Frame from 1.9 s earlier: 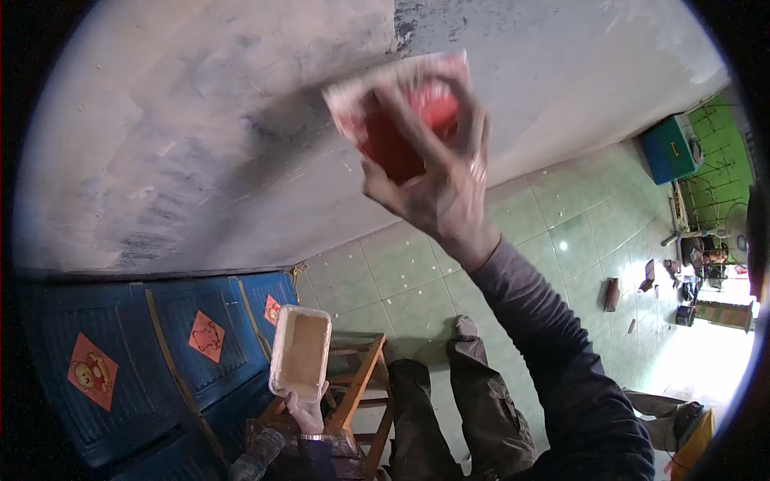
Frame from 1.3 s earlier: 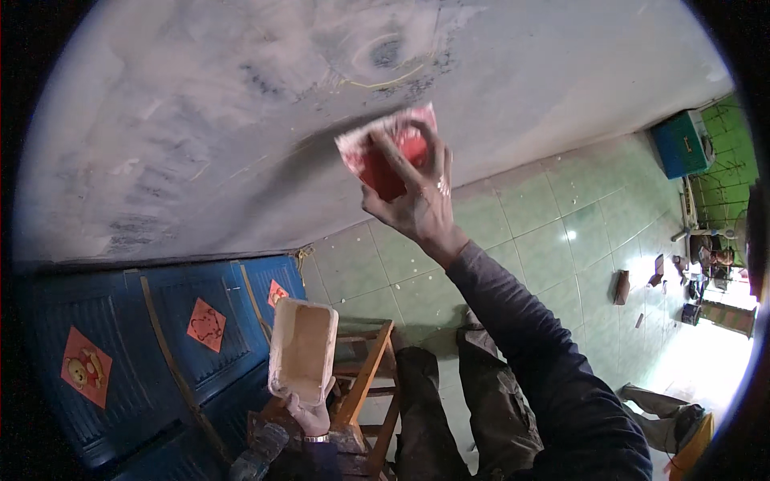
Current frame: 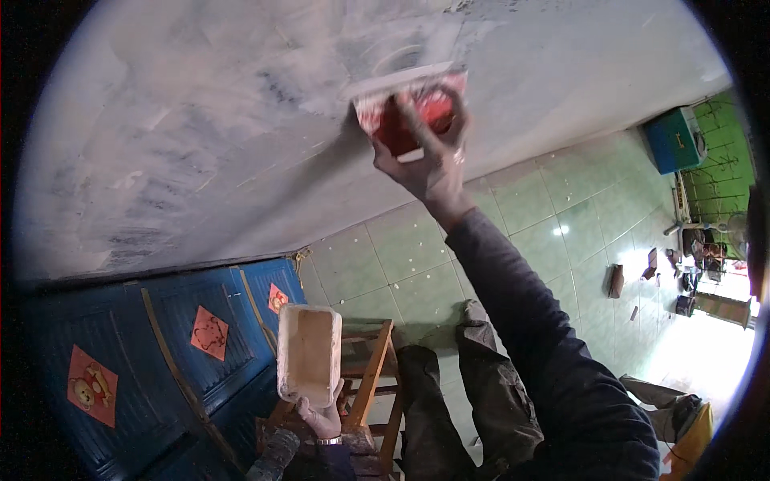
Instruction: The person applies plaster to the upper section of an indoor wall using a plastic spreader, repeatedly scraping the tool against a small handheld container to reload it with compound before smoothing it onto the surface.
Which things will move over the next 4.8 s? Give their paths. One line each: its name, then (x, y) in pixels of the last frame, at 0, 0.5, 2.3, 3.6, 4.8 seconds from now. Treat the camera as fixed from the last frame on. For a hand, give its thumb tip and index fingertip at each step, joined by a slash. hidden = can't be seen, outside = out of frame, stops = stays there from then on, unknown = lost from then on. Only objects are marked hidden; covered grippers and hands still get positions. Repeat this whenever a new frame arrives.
red plastic spreader: (411, 114) (393, 109) (384, 203) (356, 172) (303, 148)
right hand: (383, 158)/(396, 103) (377, 162)/(380, 89) (366, 220)/(365, 177) (332, 202)/(328, 150) (281, 193)/(279, 130)

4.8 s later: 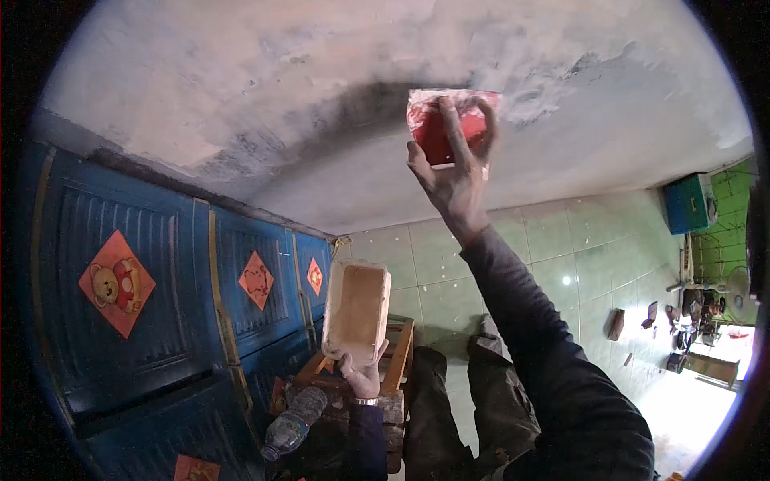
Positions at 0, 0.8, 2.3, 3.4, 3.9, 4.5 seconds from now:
red plastic spreader: (449, 126) (574, 340) (552, 436) (559, 476) (575, 469) outside
rectangular plastic tub of plaster: (357, 310) (442, 293) (566, 448) (534, 448) (549, 456) (538, 431)
left hand: (346, 352)/(342, 329) (398, 342)/(392, 315) (547, 456)/(524, 382) (495, 438)/(510, 394) (527, 448)/(535, 399) (475, 449)/(473, 388)
right hand: (415, 155)/(439, 107) (607, 332)/(563, 328) (573, 439)/(563, 422) (576, 480)/(578, 475) (588, 475)/(586, 466) outside

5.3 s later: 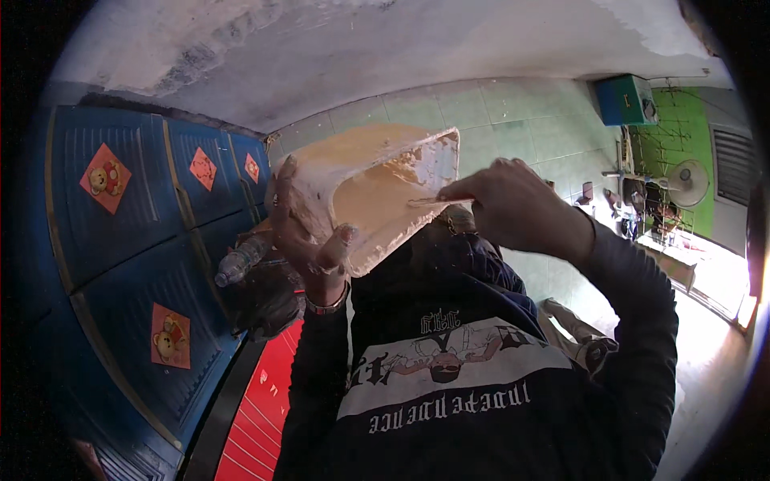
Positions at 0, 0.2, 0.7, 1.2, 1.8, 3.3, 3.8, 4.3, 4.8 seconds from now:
red plastic spreader: (439, 201) (440, 200) (439, 211) (444, 199) (524, 83) outside outside (412, 0) outside
rectangular plastic tub of plaster: (375, 195) (375, 200) (389, 203) (386, 189) (405, 117) (386, 190) (379, 201) (396, 223) (402, 226)
left hand: (348, 221)/(290, 158) (353, 212)/(303, 158) (395, 195)/(341, 157) (367, 188)/(332, 167) (342, 120)/(329, 106) (363, 210)/(360, 199) (356, 223)/(353, 213) (376, 247)/(365, 233) (390, 241)/(372, 226)
right hand: (467, 215)/(447, 195) (460, 204)/(456, 197) (463, 205)/(461, 204) (469, 189)/(460, 187) (532, 108)/(524, 84) outside outside (409, 17)/outside outside

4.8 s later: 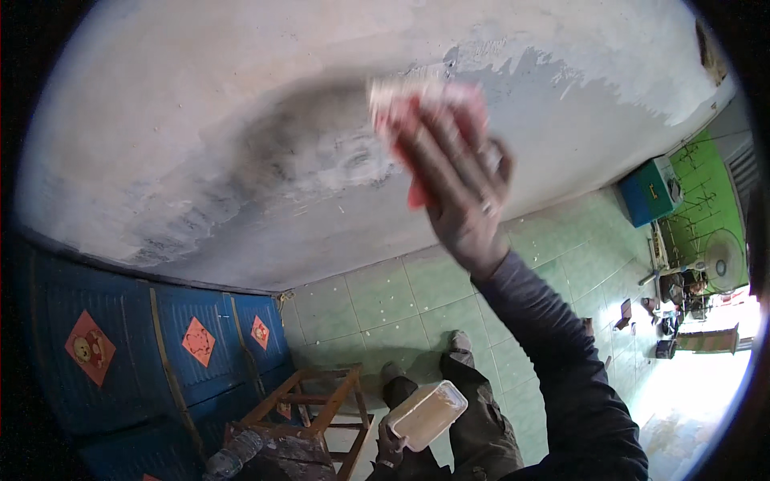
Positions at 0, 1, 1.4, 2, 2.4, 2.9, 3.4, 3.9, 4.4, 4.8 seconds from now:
red plastic spreader: (427, 130) (471, 74) (479, 62) (492, 142) (494, 156) (480, 112) (500, 132) (517, 106) (480, 169) (450, 125)
rectangular plastic tub of plaster: (427, 415) (408, 323) (396, 320) (398, 279) (421, 262) (441, 248) (449, 299) (444, 298) (447, 313) (445, 336)
left hand: (411, 431)/(395, 412) (360, 342)/(364, 323) (335, 354)/(346, 326) (356, 308)/(353, 288) (371, 284)/(369, 267) (386, 259)/(389, 244) (407, 304)/(407, 291) (404, 311)/(405, 296) (408, 323)/(408, 306) (408, 347)/(406, 335)
right hand: (429, 172)/(414, 128) (458, 117)/(455, 76) (473, 103)/(466, 56) (489, 173)/(481, 137) (495, 172)/(485, 141) (470, 143)/(465, 101) (491, 158)/(487, 127) (515, 138)/(503, 101) (472, 195)/(467, 162) (454, 163)/(442, 126)

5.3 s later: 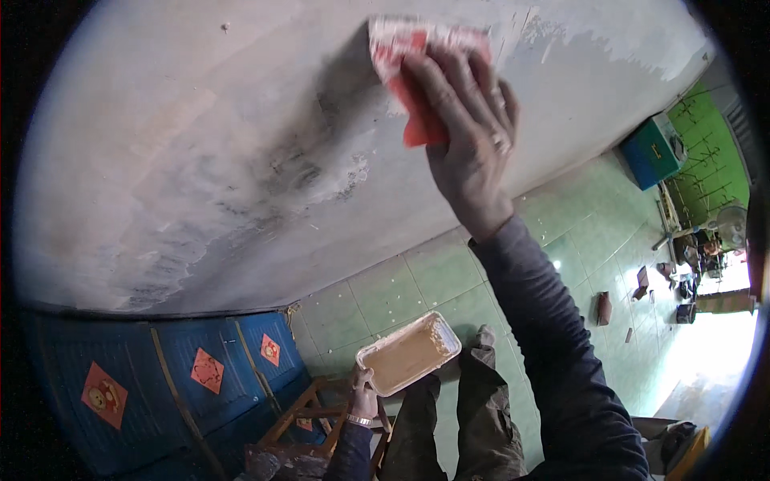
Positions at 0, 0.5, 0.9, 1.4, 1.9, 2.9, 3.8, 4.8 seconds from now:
red plastic spreader: (427, 70) (371, 185) (378, 180) (376, 227) (432, 187) (448, 133) (467, 160) (459, 179)
rectangular plastic tub of plaster: (408, 354) (406, 369) (409, 373) (403, 356) (393, 298) (436, 346) (438, 346) (458, 336)
left hand: (367, 368)/(369, 353) (366, 381)/(369, 368) (368, 387)/(372, 372) (361, 369)/(363, 353) (347, 319)/(350, 298) (399, 363)/(399, 350) (401, 362)/(402, 350) (422, 354)/(422, 339)
right hand: (413, 121)/(406, 69) (382, 216)/(359, 184) (387, 212)/(365, 177) (387, 244)/(369, 221) (440, 199)/(425, 173) (453, 163)/(442, 133) (475, 184)/(465, 148) (467, 194)/(453, 165)

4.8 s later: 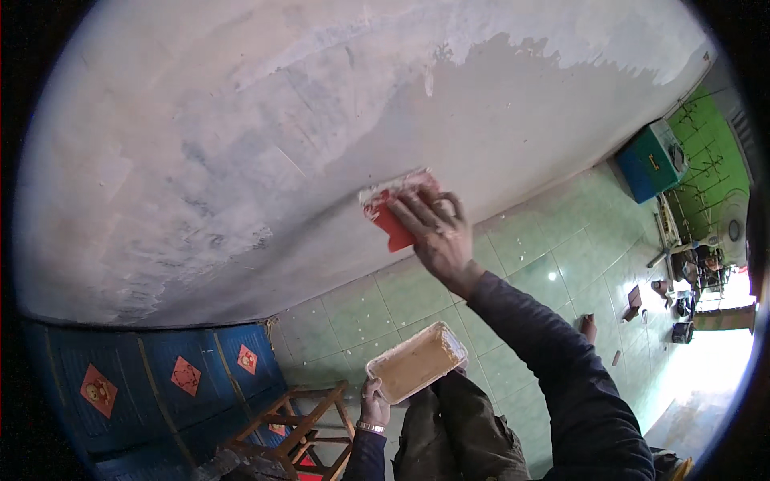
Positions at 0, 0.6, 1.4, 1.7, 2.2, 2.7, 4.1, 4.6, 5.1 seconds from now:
red plastic spreader: (398, 206) outside (475, 86) (472, 142) (417, 149) (389, 169) (611, 19) (244, 6) (581, 201)
rectangular plastic tub of plaster: (416, 362) (403, 370) (404, 376) (408, 370) (410, 374) (431, 365) (409, 377) (391, 392) (409, 336)
left hand: (375, 378)/(380, 362) (365, 385)/(368, 369) (366, 393)/(367, 380) (367, 385)/(373, 368) (370, 388)/(374, 373) (393, 384)/(396, 369) (374, 395)/(377, 377) (348, 424)/(357, 395) (353, 388)/(341, 363)
right hand: (409, 222)/(390, 191) (491, 37)/outside (466, 124)/(461, 89) (480, 157)/(463, 122) (428, 174)/(410, 141) (412, 196)/(382, 170) (614, 23)/(609, 18) (262, 63)/outside (611, 217)/(584, 203)

